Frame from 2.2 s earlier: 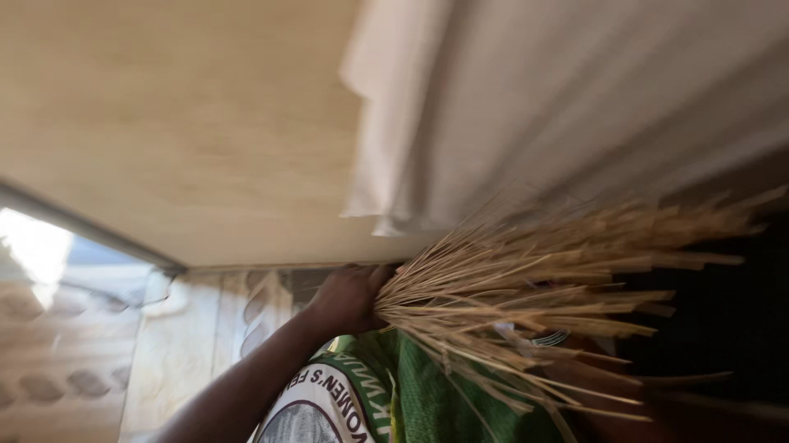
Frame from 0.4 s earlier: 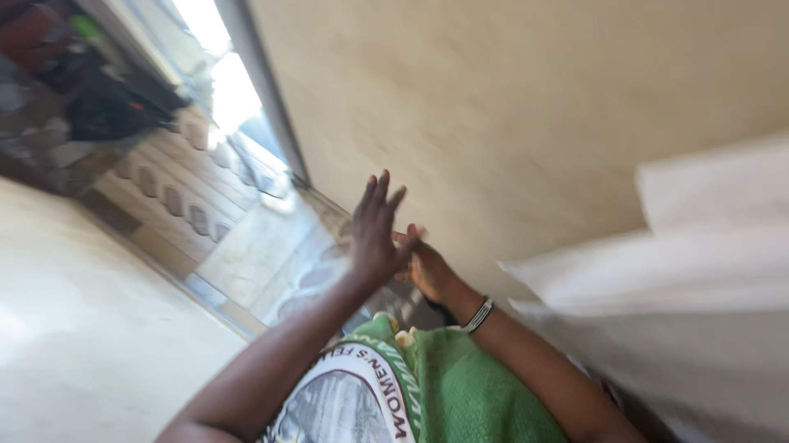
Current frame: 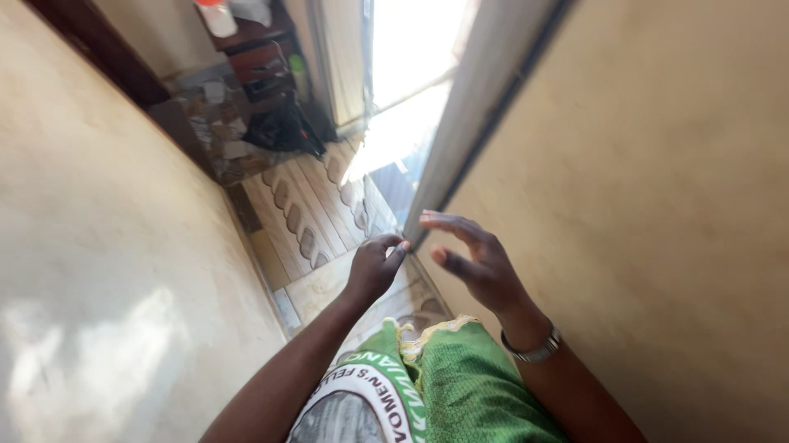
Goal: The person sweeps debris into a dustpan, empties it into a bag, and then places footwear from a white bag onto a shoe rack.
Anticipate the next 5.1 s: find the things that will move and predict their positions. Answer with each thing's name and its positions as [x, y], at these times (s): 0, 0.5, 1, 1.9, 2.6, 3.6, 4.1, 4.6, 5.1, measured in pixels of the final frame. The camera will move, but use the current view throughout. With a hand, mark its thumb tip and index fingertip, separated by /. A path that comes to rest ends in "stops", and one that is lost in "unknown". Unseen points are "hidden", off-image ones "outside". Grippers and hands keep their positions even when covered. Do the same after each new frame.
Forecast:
left hand: [405, 242]/[404, 240] [300, 108]/[301, 112] outside/[150, 0] outside outside outside outside outside outside
right hand: [444, 246]/[425, 218] [275, 105]/[243, 87] outside outside outside outside outside outside outside

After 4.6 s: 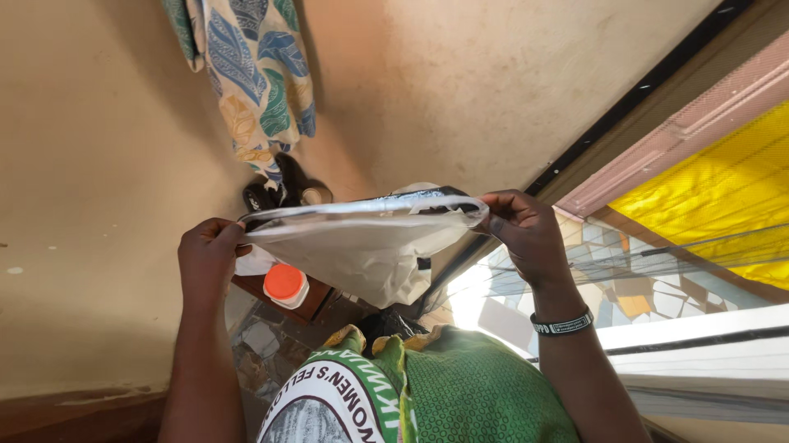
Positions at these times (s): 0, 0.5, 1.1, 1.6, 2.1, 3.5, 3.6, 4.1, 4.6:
printed plastic bag with black edges: [370, 244] [335, 259] [331, 303] [332, 262] [322, 246] [269, 292] [282, 278] [323, 227] [212, 257]
left hand: [238, 223]/[245, 230] [241, 227]/[227, 239] [392, 264]/[390, 238] [306, 213]/[312, 205] [261, 186]/[266, 183] [290, 257]/[286, 250] [273, 262]/[269, 256] [214, 255]/[185, 244] [306, 271]/[311, 242]
right hand: [485, 219]/[480, 200] [459, 230]/[456, 215] [414, 241]/[425, 233] [418, 275]/[412, 238] [392, 267]/[396, 253] [351, 200]/[352, 199] [388, 171]/[389, 172] [450, 125]/[450, 129] [211, 325]/[205, 309]

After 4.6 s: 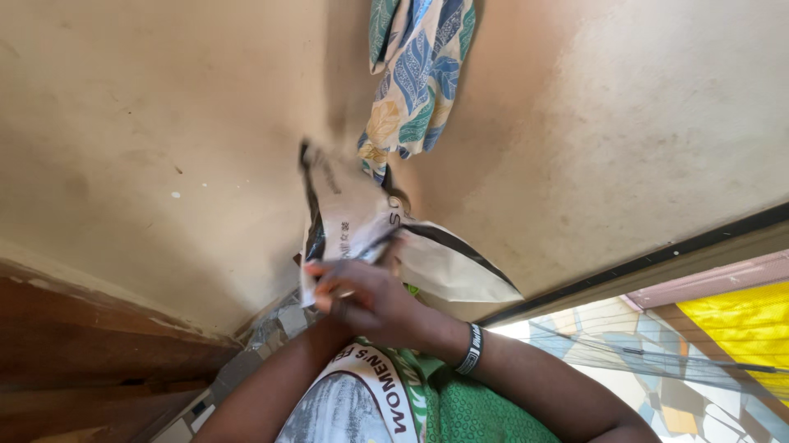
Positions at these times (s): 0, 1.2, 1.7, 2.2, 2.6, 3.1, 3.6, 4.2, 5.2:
printed plastic bag with black edges: [376, 234] [395, 207] [398, 234] [390, 224] [397, 220] [430, 246] [398, 237] [400, 240] [439, 218]
left hand: [395, 270]/[402, 246] [367, 274]/[363, 291] [352, 247]/[333, 225] [364, 247]/[396, 248] [364, 233]/[410, 242] [392, 239]/[417, 218] [407, 229]/[379, 196] [412, 234]/[399, 206] [363, 222]/[365, 219]
right hand: [335, 292]/[333, 276] [448, 216]/[437, 216] [446, 208]/[435, 207] [420, 242]/[444, 190] [410, 274]/[411, 234] [442, 229]/[425, 224] [420, 250]/[436, 210] [425, 218]/[445, 200] [465, 209]/[475, 193]

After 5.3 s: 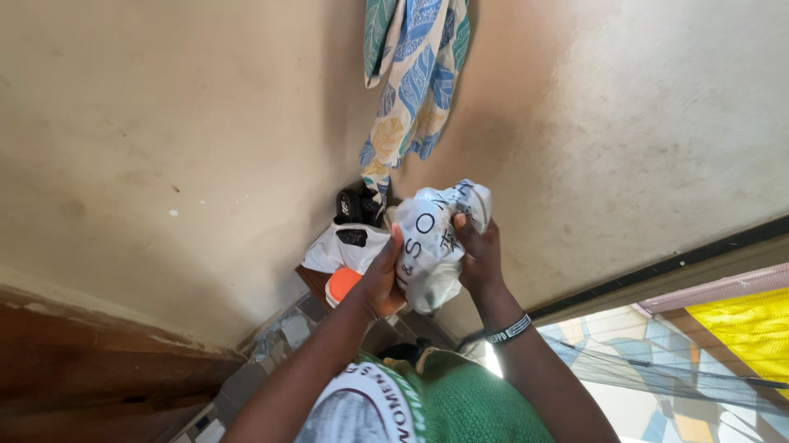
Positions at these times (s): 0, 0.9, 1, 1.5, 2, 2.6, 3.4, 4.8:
printed plastic bag with black edges: [434, 240] [457, 282] [456, 292] [422, 331] [387, 313] hidden hidden hidden
white bag of footwear: [345, 246] [345, 246] [345, 246] [345, 246] [345, 246] [345, 246] [345, 246] [366, 265]
left hand: [395, 233]/[432, 235] [457, 283]/[439, 263] [451, 294]/[422, 281] [407, 352]/[388, 346] [371, 317]/[367, 304] [372, 313]/[369, 304] [373, 321]/[369, 305] [324, 224]/[329, 228]
right hand: [461, 211]/[460, 195] [470, 286]/[456, 264] [467, 295]/[457, 279] [431, 325]/[429, 320] [384, 312]/[386, 308] [366, 303]/[368, 300] [373, 334]/[379, 333] [410, 228]/[403, 232]

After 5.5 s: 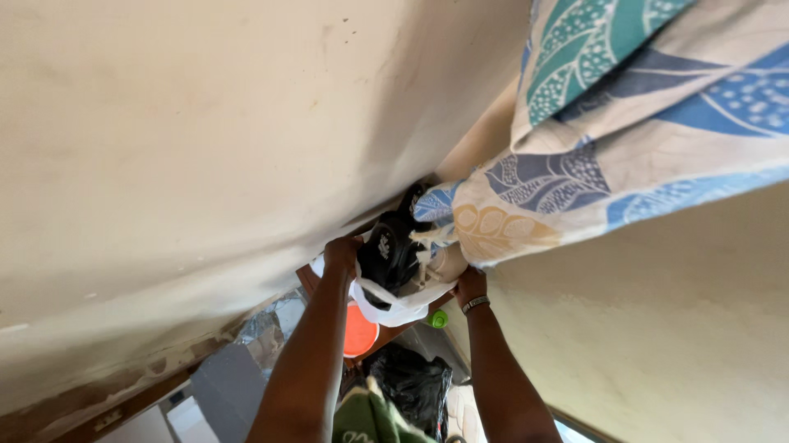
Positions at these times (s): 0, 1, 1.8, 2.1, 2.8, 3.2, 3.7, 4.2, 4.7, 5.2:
white bag of footwear: [394, 295] outside outside outside outside outside outside outside outside outside
black slide sandal with white logo: [388, 246] [643, 434] outside outside outside outside outside outside outside outside
left hand: [362, 235]/[362, 241] [547, 403]/[546, 395] outside outside outside outside outside outside outside outside
right hand: [449, 262]/[449, 262] outside outside outside outside outside outside outside outside outside

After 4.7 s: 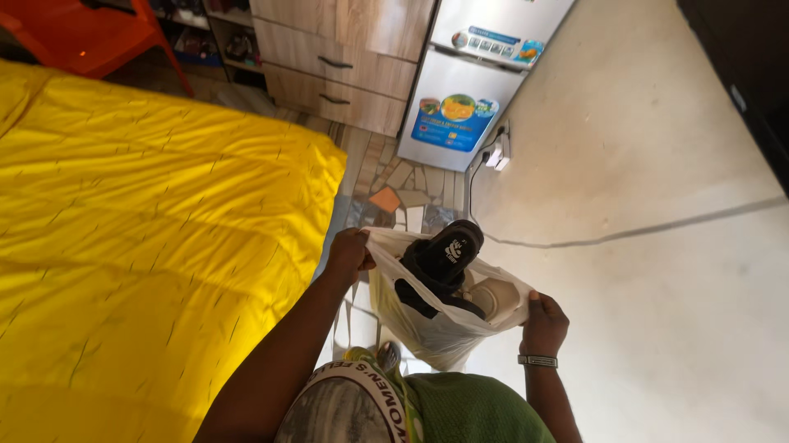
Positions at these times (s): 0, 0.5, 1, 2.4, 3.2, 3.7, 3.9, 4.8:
white bag of footwear: [438, 302] [417, 156] [384, 62] outside outside outside outside [45, 2]
black slide sandal with white logo: [446, 255] [417, 119] [379, 20] outside outside outside outside outside
left hand: [364, 227]/[369, 231] [346, 107]/[353, 117] [329, 22]/[333, 29] outside outside outside outside [58, 4]/[51, 19]
right hand: [533, 291]/[527, 291] [490, 135]/[486, 141] [436, 32]/[434, 41] outside outside outside outside outside

